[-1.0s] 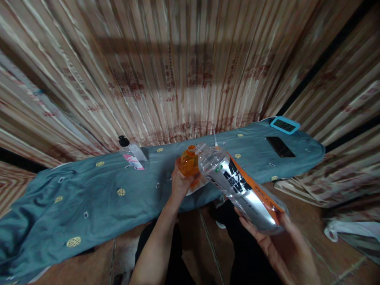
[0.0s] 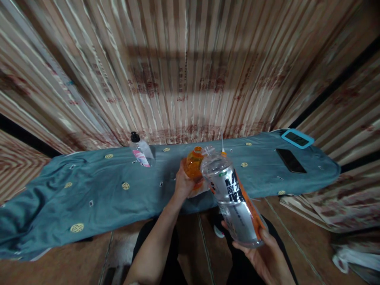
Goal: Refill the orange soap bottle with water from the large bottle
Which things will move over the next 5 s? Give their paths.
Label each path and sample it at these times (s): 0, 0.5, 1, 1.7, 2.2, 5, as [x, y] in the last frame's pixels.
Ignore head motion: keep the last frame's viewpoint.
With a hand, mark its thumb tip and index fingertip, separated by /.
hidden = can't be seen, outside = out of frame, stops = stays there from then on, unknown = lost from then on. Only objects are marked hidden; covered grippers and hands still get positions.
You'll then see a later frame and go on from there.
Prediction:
large clear water bottle with silver and orange label: [233, 199] [247, 201] [243, 203] [247, 205] [247, 204] hidden
right hand: [258, 223]/[241, 211] [272, 224]/[256, 212] [270, 237]/[257, 222] [272, 240]/[267, 222] [270, 244]/[264, 219] unknown

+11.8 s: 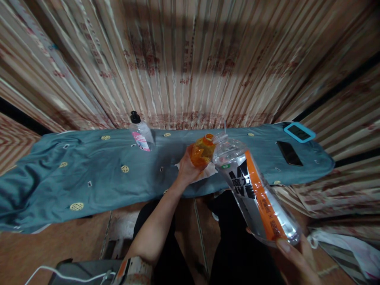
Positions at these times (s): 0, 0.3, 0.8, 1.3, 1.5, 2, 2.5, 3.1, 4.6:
right hand: [274, 228]/[275, 208] [268, 234]/[267, 208] [289, 223]/[264, 211] [275, 226]/[262, 208] [275, 221]/[259, 206] [280, 225]/[264, 215] [281, 233]/[273, 215] [283, 233]/[280, 213] [285, 224]/[263, 204]

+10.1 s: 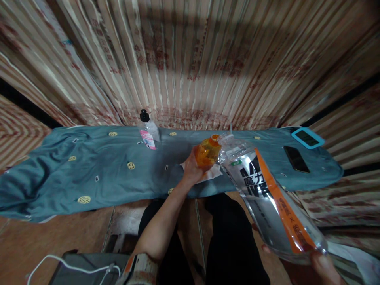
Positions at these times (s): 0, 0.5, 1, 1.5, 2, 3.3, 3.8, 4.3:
right hand: [310, 246]/[280, 217] [308, 245]/[284, 217] [299, 245]/[283, 211] [305, 241]/[283, 210] [300, 244]/[281, 211] unknown

